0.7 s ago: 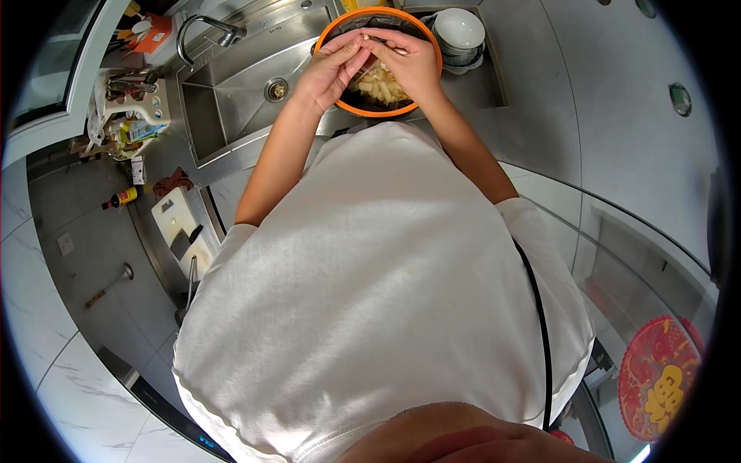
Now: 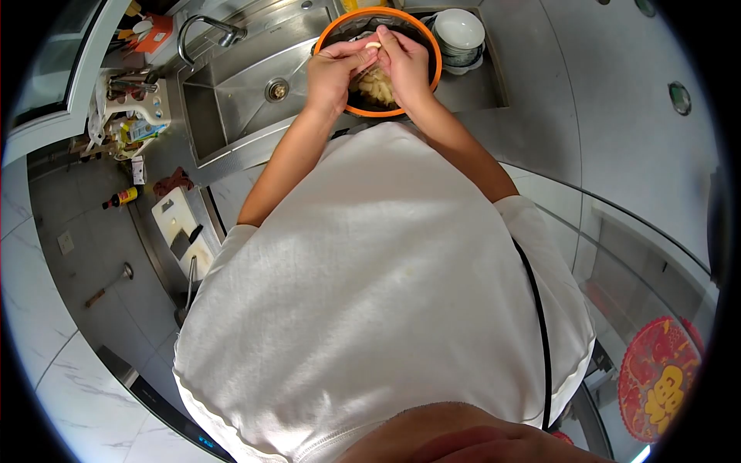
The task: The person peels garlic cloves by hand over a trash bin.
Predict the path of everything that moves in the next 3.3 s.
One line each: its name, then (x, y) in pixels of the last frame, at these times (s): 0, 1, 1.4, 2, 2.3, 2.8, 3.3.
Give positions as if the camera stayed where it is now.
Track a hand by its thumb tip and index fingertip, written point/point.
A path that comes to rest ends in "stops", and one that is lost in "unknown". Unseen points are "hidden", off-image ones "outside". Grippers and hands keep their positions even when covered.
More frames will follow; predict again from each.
garlic clove: (373, 46) (353, 29) (349, 32) (390, 33) (399, 32) (415, 31) (381, 43)
left hand: (367, 49)/(368, 41) (346, 34)/(360, 28) (342, 34)/(353, 29) (373, 58)/(369, 53) (379, 69)/(382, 55) (370, 63)/(382, 39) (367, 49)/(371, 40)
right hand: (379, 33)/(367, 34) (376, 39)/(371, 34) (380, 49)/(380, 39) (396, 39)/(388, 28) (406, 38)/(397, 26) (424, 34)/(415, 21) (389, 46)/(380, 35)

